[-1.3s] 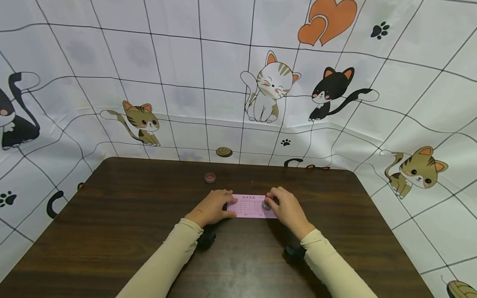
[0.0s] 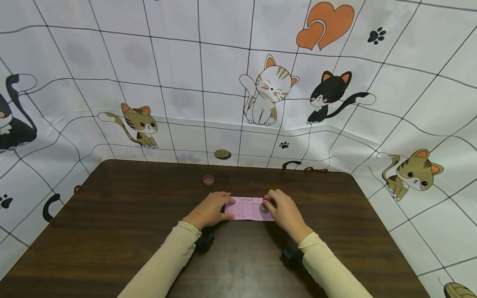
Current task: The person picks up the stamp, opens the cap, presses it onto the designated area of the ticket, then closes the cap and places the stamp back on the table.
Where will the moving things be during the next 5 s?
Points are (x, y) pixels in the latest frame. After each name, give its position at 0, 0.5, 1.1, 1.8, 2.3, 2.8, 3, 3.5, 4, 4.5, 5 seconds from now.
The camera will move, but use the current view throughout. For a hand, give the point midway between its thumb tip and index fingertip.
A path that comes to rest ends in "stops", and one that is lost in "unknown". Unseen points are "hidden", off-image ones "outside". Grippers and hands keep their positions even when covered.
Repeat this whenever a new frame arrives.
red and grey stamp: (265, 205) (265, 204) (264, 206) (274, 183) stops
left hand: (232, 209) (232, 210) (232, 210) (233, 210) (233, 207) (219, 180) (211, 175) stops
right hand: (261, 203) (261, 204) (262, 201) (275, 178) stops

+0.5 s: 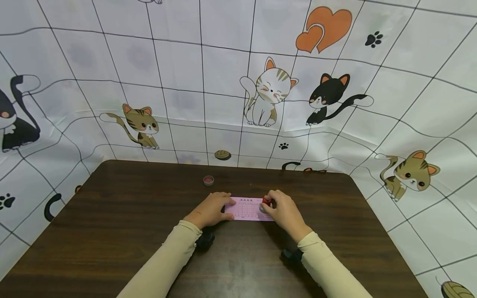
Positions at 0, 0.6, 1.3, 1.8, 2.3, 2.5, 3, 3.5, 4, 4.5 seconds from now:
red and grey stamp: (265, 204) (264, 206) (273, 183) stops
left hand: (232, 210) (232, 210) (233, 210) (233, 207) (219, 181) (211, 175) stops
right hand: (261, 204) (262, 201) (275, 179) stops

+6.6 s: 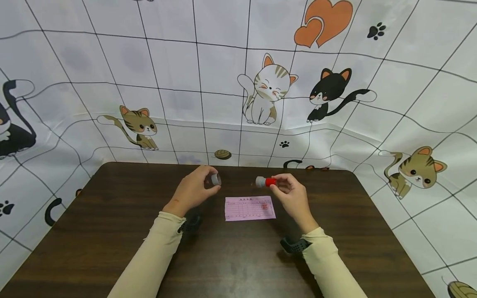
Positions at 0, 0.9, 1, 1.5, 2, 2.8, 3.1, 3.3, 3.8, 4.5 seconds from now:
red and grey stamp: (266, 182) (260, 183) (259, 183) (254, 186) (249, 188) stops
round grey stamp cap: (216, 180) (224, 182) (226, 183) (231, 186) (233, 188) (235, 189) (236, 190) (236, 190) stops
left hand: (216, 181) (225, 183) (226, 185) (230, 188) (232, 189) (234, 191) stops
right hand: (269, 182) (263, 184) (263, 184) (257, 186) (252, 189) stops

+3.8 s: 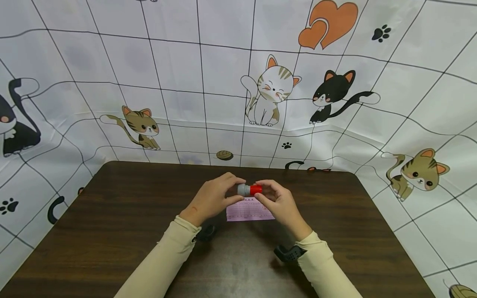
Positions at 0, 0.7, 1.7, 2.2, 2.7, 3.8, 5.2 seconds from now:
red and grey stamp: (253, 190) (253, 189) (258, 188) (267, 187) (273, 188) (288, 185) (282, 182)
round grey stamp cap: (241, 190) (242, 189) (247, 188) (256, 186) (263, 188) (278, 186) (279, 188)
left hand: (241, 191) (240, 190) (241, 188) (235, 202) (234, 207) stops
right hand: (252, 190) (253, 191) (258, 188) (266, 186) (272, 187) (287, 184) (279, 178)

